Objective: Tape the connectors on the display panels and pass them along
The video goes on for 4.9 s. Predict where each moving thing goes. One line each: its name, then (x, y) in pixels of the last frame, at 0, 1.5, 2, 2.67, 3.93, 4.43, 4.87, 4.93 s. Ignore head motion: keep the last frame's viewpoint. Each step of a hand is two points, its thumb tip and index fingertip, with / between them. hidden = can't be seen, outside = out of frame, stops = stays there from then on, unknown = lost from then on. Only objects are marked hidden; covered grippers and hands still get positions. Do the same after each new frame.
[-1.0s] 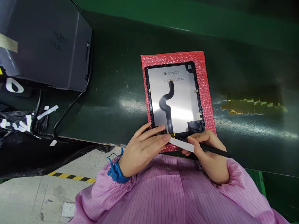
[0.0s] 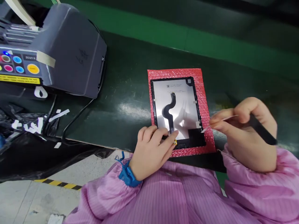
display panel with flex cable: (177, 113) (177, 114) (155, 96) (136, 81) (127, 78) stops
red bubble wrap bag: (180, 112) (179, 114) (159, 98) (139, 83) (128, 86) stops
black tweezers: (256, 124) (208, 85) (188, 88) (184, 82) hidden hidden hidden hidden
white tape strip: (217, 123) (164, 113) (143, 90) (125, 74) (114, 74) (114, 74) hidden hidden
left hand: (171, 142)/(176, 132) (175, 148)/(173, 125) (140, 126)/(139, 106) (131, 119)/(127, 103) unknown
right hand: (206, 124)/(238, 126) (195, 84)/(210, 84) (177, 96)/(189, 87) (174, 83)/(187, 80) outside outside unknown

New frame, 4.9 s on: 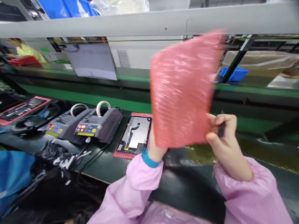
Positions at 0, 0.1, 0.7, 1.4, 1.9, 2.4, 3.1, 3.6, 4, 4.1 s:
display panel with flex cable: (186, 121) (176, 122) (176, 134) (199, 130) (182, 138) (151, 131) (145, 145) (156, 145) (166, 143) (166, 143)
red bubble wrap bag: (185, 93) (156, 100) (140, 132) (138, 137) (147, 145) (146, 141) (146, 147) (156, 148) (167, 146) (167, 145)
black tweezers: (221, 129) (211, 126) (204, 136) (227, 137) (211, 141) (172, 130) (170, 154) (203, 153) (214, 151) (212, 151)
right hand: (203, 135)/(214, 127) (198, 129)/(211, 127) (189, 134)/(201, 137) (208, 133)/(226, 137) (194, 139)/(208, 142) (161, 131)/(170, 132) (163, 153)/(170, 154) (193, 152)/(201, 155) (214, 146)/(206, 146) (215, 146)/(205, 145)

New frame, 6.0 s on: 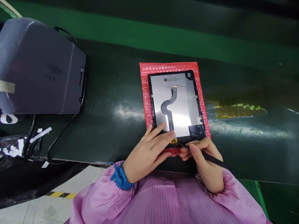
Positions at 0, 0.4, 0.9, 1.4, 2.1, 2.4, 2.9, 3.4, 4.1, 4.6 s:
black tweezers: (202, 154) (202, 154) (202, 154) (202, 154) (231, 172) (217, 170) (219, 169) (210, 169) (248, 151) (233, 126)
white tape strip: (8, 118) (8, 118) (8, 118) (8, 118) (8, 118) (8, 118) (12, 121) (152, 141) (164, 150) (175, 134)
left hand: (169, 151)/(175, 134) (169, 152)/(173, 144) (169, 151)/(172, 144) (169, 152)/(174, 144) (169, 156)/(180, 141) outside/(38, 139) outside (154, 148)/(149, 155) (161, 163)/(166, 162) (160, 149)/(165, 137)
right hand: (189, 146)/(193, 155) (188, 145)/(193, 154) (188, 145)/(192, 153) (188, 145)/(192, 153) (221, 156)/(218, 160) (201, 163)/(196, 167) (201, 162)/(200, 166) (184, 162)/(189, 161) (290, 149)/(249, 163) (186, 132)/(216, 132)

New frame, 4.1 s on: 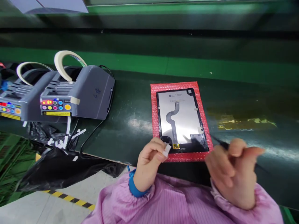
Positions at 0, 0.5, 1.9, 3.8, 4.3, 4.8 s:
black tweezers: (231, 151) (215, 130) (179, 96) hidden outside (275, 160)
white tape strip: (167, 150) (176, 138) (164, 117) hidden hidden hidden
left hand: (161, 156)/(166, 157) (163, 149)/(167, 139) (165, 137)/(169, 127) unknown
right hand: (262, 150)/(232, 161) (181, 134)/(205, 135) (162, 108)/(177, 101) unknown

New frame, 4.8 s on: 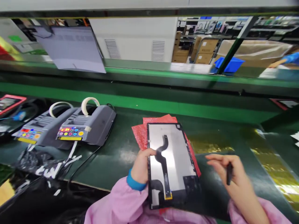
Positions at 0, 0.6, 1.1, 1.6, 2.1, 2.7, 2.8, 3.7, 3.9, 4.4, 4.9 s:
display panel with flex cable: hidden (186, 141) (162, 145) (160, 142) (161, 140) (159, 140) (157, 142) stops
black tweezers: (229, 173) (219, 141) (179, 140) (215, 152) (216, 153) (195, 164) (187, 169) (179, 171) (178, 171) (184, 171) (182, 173)
small yellow tape piece: hidden hidden hidden hidden (198, 147) (175, 162) (167, 165) (159, 165) (159, 164) (161, 167) (160, 168)
right hand: (214, 163)/(224, 167) (198, 135)/(211, 139) (176, 132)/(178, 128) (204, 145)/(208, 148) (201, 147)/(208, 151) (186, 159)/(192, 166) (177, 164)/(181, 171) (168, 167)/(171, 172) (167, 166)/(171, 172) (172, 164)/(176, 168) (174, 168)/(178, 172)

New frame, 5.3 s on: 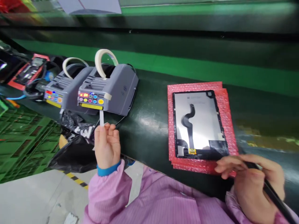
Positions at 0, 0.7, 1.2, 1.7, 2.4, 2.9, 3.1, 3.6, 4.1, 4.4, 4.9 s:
black tweezers: (269, 190) (248, 124) (204, 115) (202, 115) (248, 114) (264, 138) (259, 182) (243, 180) (269, 153) outside (259, 174)
white tape strip: (101, 119) (211, 120) (184, 118) (184, 119) stops
white tape strip: hidden (98, 111) (98, 111) (98, 111) (98, 111) (97, 113) (164, 146) (197, 154) (208, 203) (203, 146) (207, 151)
left hand: (108, 124)/(109, 129) (188, 144)/(192, 133) (187, 142)/(189, 130) (188, 142)/(190, 130) (115, 122)/(117, 125) (100, 114)/(95, 119) (155, 144)/(153, 150) (195, 155)/(190, 160) (203, 188)/(194, 186) (197, 149)/(197, 154) (204, 154)/(199, 159)
right hand: (246, 168)/(239, 162) (212, 120)/(236, 120) (184, 117)/(200, 115) (184, 116)/(198, 114) (226, 106)/(240, 112) (245, 128)/(247, 130) (235, 161)/(223, 153) (221, 165)/(218, 165) (281, 149)/(259, 157) outside/(286, 165) (233, 160)/(223, 168)

